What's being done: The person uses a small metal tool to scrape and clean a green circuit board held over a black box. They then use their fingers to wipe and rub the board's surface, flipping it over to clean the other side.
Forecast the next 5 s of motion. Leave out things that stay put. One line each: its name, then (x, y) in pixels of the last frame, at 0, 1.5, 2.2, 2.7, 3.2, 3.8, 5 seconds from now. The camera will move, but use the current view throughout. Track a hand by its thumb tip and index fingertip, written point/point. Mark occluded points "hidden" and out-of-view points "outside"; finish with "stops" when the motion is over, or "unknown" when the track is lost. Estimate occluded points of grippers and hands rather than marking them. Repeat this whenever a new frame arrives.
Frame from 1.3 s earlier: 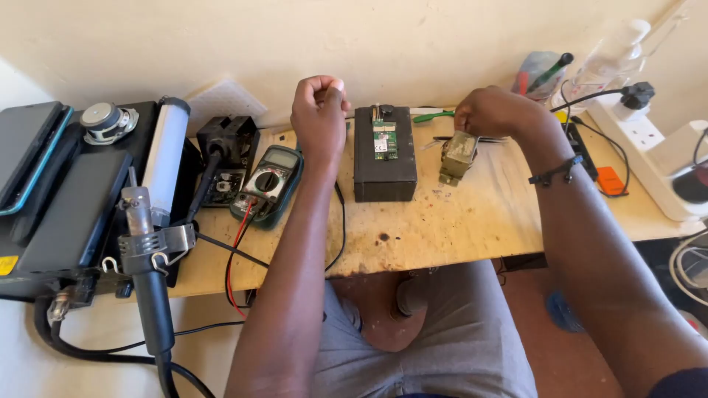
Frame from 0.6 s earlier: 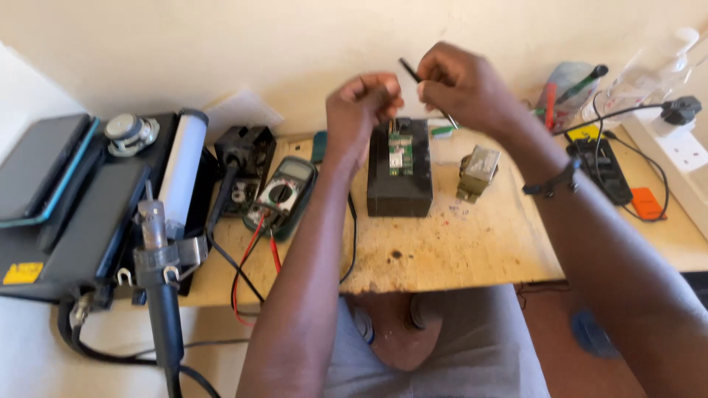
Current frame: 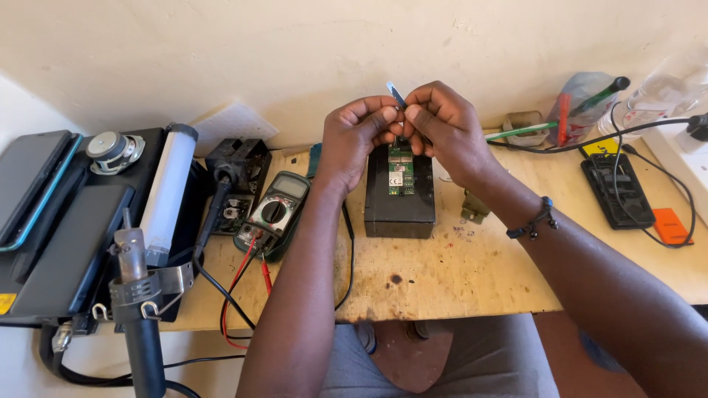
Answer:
small dark metal tool: (407, 112) (407, 118) (409, 113) (412, 112) (409, 114) (456, 157) (447, 171)
left hand: (393, 111)/(395, 103) (393, 110)/(395, 104) (399, 109)/(403, 107) (397, 110)/(402, 104) (397, 108)/(400, 103) (385, 113)/(390, 118) (496, 110)/(497, 102)
right hand: (414, 110)/(404, 108) (411, 111)/(404, 109) (413, 111)/(410, 110) (418, 110)/(410, 109) (415, 113)/(407, 111) (476, 151)/(466, 162) (525, 99)/(528, 93)

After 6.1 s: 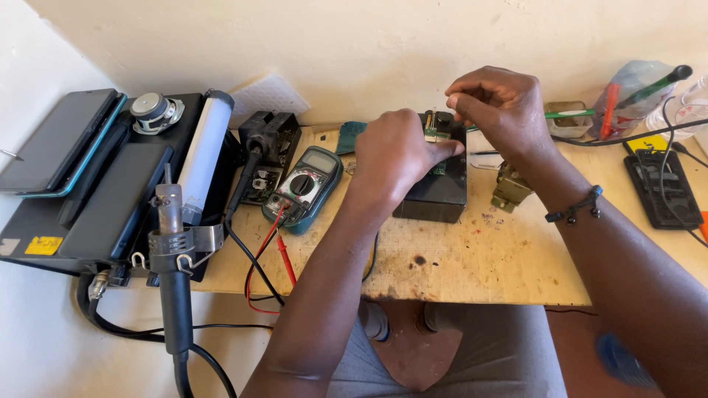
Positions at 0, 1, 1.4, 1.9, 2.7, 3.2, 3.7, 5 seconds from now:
green circuit board: (438, 142) (430, 123) (440, 98) (427, 92) (425, 88) (423, 88) (420, 90) (420, 94)
left hand: (466, 151)/(413, 153) (432, 109)/(433, 111) (441, 94)/(444, 92) (430, 120)/(427, 96) (436, 132)/(427, 103) (435, 126)/(425, 96) stops
right hand: (453, 97)/(447, 99) (449, 95)/(448, 92) (455, 89)/(455, 86) (458, 88)/(453, 88) (437, 114)/(438, 109) stops

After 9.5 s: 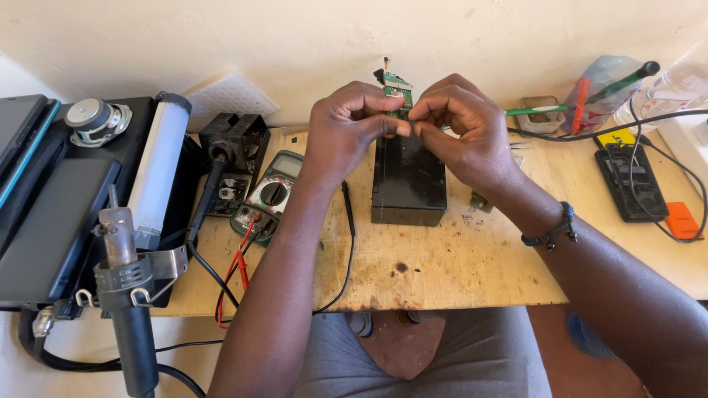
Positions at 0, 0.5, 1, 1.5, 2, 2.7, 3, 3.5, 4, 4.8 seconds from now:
green circuit board: (397, 94) (403, 100) (413, 87) (412, 80) (408, 79) (417, 114) (415, 119) (416, 124) (430, 116) (422, 118)
left hand: (410, 124)/(402, 99) (413, 122)/(403, 96) (408, 115)/(403, 86) (400, 116)/(397, 79) (394, 117)/(397, 82) (395, 136)/(410, 108) (395, 135)/(410, 111) (393, 132)/(412, 108) (385, 103)/(400, 102) (389, 107)/(397, 115)
right hand: (414, 123)/(413, 113) (410, 117)/(416, 111) (414, 114)/(410, 108) (417, 118)/(404, 108) (414, 124)/(396, 107) (414, 130)/(408, 117) (413, 136)/(407, 122) (413, 133)/(408, 121) (418, 117)/(416, 103) (406, 121)/(411, 108)

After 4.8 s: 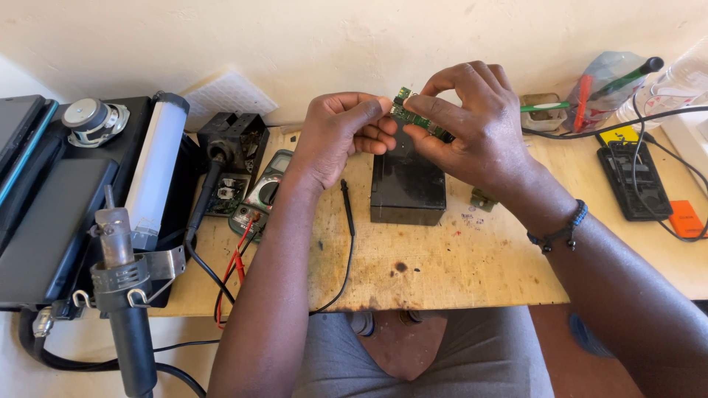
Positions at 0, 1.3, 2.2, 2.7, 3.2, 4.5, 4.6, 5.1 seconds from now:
green circuit board: (421, 116) (420, 118) (421, 117) (435, 125) (427, 94) (439, 106) (438, 108) (431, 96)
left hand: (388, 105)/(396, 113) (388, 107)/(393, 114) (392, 106)/(395, 108) (407, 108)/(413, 101) (406, 63)/(412, 62) (418, 84)/(422, 73) (417, 84)/(421, 74) (407, 81)/(412, 72)
right hand: (406, 119)/(410, 106) (402, 123)/(408, 108) (401, 123)/(412, 101) (425, 101)/(421, 89) (420, 78)/(415, 63) (429, 81)/(431, 71) (426, 82)/(428, 72) (418, 91)/(424, 59)

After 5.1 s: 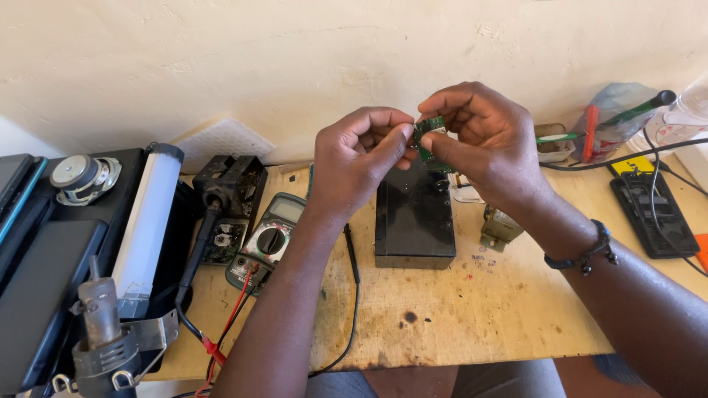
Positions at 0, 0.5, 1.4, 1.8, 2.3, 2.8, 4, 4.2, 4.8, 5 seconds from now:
green circuit board: (434, 144) (433, 141) (433, 145) (434, 143) (449, 140) (446, 163) (408, 176) stops
left hand: (407, 130)/(413, 120) (410, 127)/(414, 116) (416, 130)/(415, 125) (422, 134)/(419, 128) (432, 141)/(435, 130) (428, 140)/(434, 139) (401, 135)/(400, 143) stops
right hand: (419, 139)/(425, 107) (421, 135)/(428, 107) (430, 129)/(426, 113) (430, 127)/(428, 117) (448, 130)/(439, 127) (448, 129)/(451, 115) (417, 146)/(411, 133) stops

